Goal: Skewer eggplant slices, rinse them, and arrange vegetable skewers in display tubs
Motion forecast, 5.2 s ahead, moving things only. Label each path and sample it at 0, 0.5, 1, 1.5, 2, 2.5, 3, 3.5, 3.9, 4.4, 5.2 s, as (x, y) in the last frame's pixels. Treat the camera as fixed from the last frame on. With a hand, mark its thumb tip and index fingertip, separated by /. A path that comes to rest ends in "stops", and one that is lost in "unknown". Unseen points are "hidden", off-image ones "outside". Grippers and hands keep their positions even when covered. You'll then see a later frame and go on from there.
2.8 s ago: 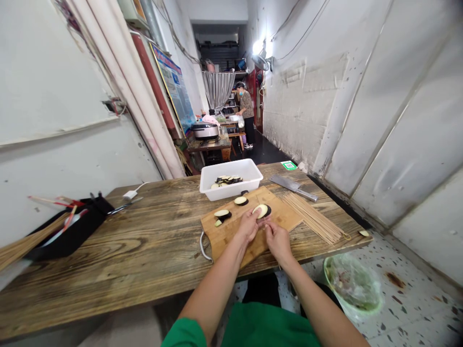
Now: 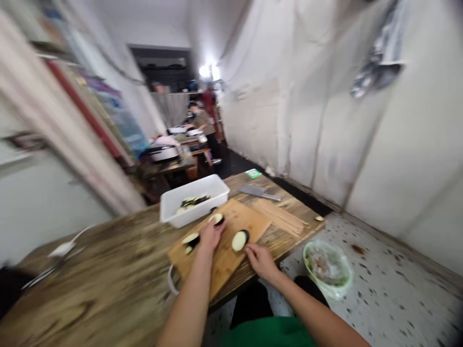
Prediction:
eggplant slice: (240, 240) (235, 249) (236, 250) (235, 251) (235, 251) (232, 249) (231, 244) (230, 245) (231, 244) (233, 230) (234, 224)
eggplant slice: (218, 220) (216, 220) (215, 220) (215, 220) (214, 220) (214, 220) (217, 218) (216, 218) (218, 217) (228, 218) (228, 214)
bamboo skewer: (245, 248) (241, 257) (241, 256) (240, 257) (240, 257) (237, 257) (235, 252) (234, 253) (235, 251) (238, 237) (238, 230)
left hand: (214, 217)/(216, 214) (214, 217)/(215, 215) (213, 218)/(214, 215) (214, 217)/(214, 216) (214, 217)/(214, 216) (216, 218)/(215, 216) (213, 214)/(217, 213) (212, 215)/(215, 214) (214, 213)/(217, 214) (224, 213)/(227, 214) (197, 241)/(190, 236)
right hand: (244, 248)/(240, 255) (242, 257)/(237, 264) (241, 257)/(237, 265) (240, 258)/(236, 265) (240, 258)/(236, 266) (238, 257)/(233, 266) (236, 252)/(231, 258) (235, 253)/(231, 262) (236, 251)/(232, 260) (238, 239)/(233, 243) (238, 230)/(235, 235)

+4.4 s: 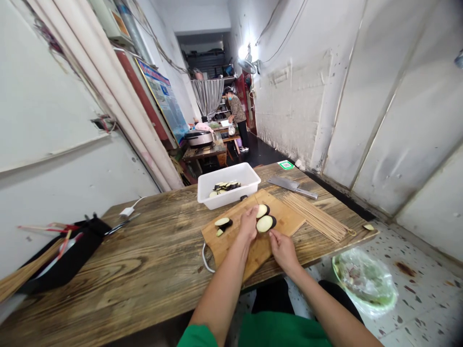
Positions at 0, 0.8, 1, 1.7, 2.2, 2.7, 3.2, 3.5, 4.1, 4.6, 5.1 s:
eggplant slice: (265, 224) (266, 217) (267, 217) (271, 240) (270, 240) (271, 240) (270, 239) (270, 239) (268, 235) (270, 221) (286, 196)
eggplant slice: (262, 210) (261, 206) (262, 206) (262, 227) (262, 228) (262, 228) (262, 228) (262, 226) (261, 223) (263, 210) (276, 188)
eggplant slice: (223, 223) (226, 223) (239, 214) (250, 207) (250, 207) (249, 207) (250, 208) (250, 208) (254, 208) (259, 200) (269, 181)
bamboo skewer: (270, 231) (270, 224) (271, 224) (276, 248) (276, 248) (276, 248) (276, 247) (276, 247) (273, 243) (275, 228) (293, 202)
left hand: (257, 205)/(260, 206) (229, 227)/(223, 221) (241, 219)/(240, 211) (246, 205)/(248, 203) (247, 205)/(246, 203) (246, 205)/(245, 203) (248, 205)/(247, 204) (249, 206)/(248, 204) (254, 205)/(254, 204) (239, 200)/(247, 200) (264, 213)/(268, 212)
right hand: (271, 234)/(264, 236) (270, 224)/(266, 229) (271, 223)/(267, 228) (278, 249)/(271, 252) (277, 249)/(272, 254) (277, 248)/(271, 254) (277, 247)/(271, 254) (277, 246)/(271, 253) (274, 244)/(268, 249) (277, 231)/(271, 231) (294, 203)/(290, 206)

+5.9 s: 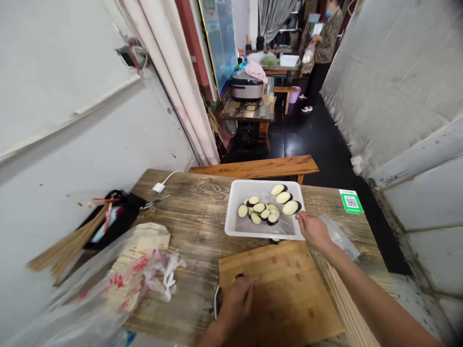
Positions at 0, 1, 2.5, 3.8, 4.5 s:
eggplant slice: (292, 207) (270, 212) hidden hidden hidden
eggplant slice: (284, 198) (263, 204) hidden hidden hidden
eggplant slice: (279, 190) (257, 198) hidden hidden hidden
bamboo skewer: (297, 214) (275, 219) hidden hidden hidden
white plastic tub: (265, 209) (265, 209) (267, 211) (262, 212) (317, 250)
bunch of eggplant skewers: (259, 210) (259, 210) (273, 200) (263, 200) (306, 226)
left hand: (251, 289)/(260, 281) (221, 251)/(225, 246) (248, 211)/(259, 206) (234, 212)/(236, 210) (262, 219)/(264, 219)
right hand: (298, 217)/(297, 220) (275, 223)/(277, 221) (298, 207)/(299, 213) (285, 212)/(282, 214) (356, 250)/(346, 249)

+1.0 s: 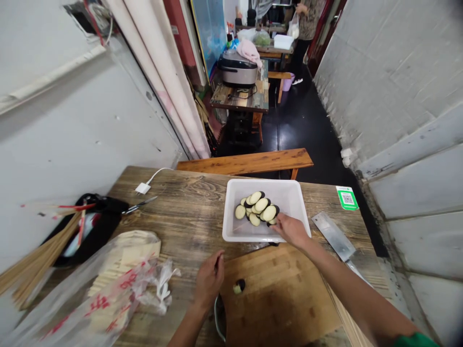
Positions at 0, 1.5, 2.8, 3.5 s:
white plastic tub: (265, 210) (266, 212) (262, 214) (325, 259)
bunch of eggplant skewers: (255, 211) (273, 200) (263, 201) (312, 232)
left hand: (221, 258)/(224, 252) (247, 211)/(258, 205) (231, 213)/(233, 210) (265, 226)/(267, 225)
right hand: (276, 224)/(277, 222) (300, 208)/(301, 214) (287, 214)/(283, 215) (367, 260)/(353, 256)

